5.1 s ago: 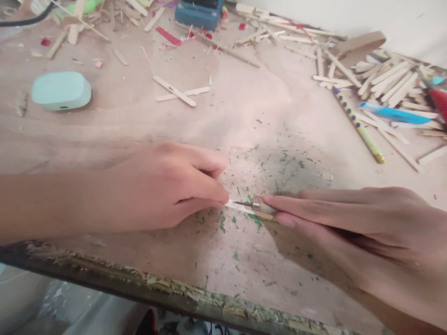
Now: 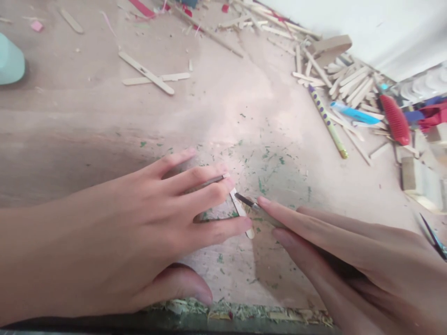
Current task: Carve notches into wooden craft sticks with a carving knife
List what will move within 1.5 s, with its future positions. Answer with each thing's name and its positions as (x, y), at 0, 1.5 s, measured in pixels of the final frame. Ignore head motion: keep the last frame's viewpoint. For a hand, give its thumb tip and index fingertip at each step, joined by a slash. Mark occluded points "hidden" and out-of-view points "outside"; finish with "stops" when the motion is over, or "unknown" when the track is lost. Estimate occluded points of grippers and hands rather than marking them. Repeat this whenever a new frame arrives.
right hand: (282, 228)/(241, 193) (271, 275)/(250, 220)

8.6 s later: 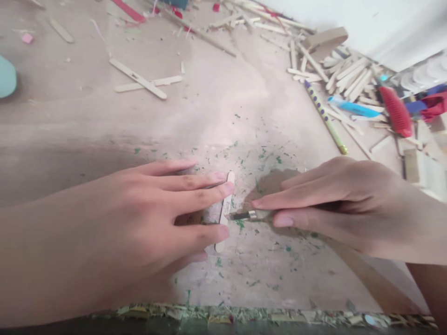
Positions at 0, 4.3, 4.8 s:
wooden craft stick: (225, 212) (228, 224) (230, 222)
left hand: (182, 244)/(220, 237) (206, 277)/(240, 246) (211, 276)/(237, 240)

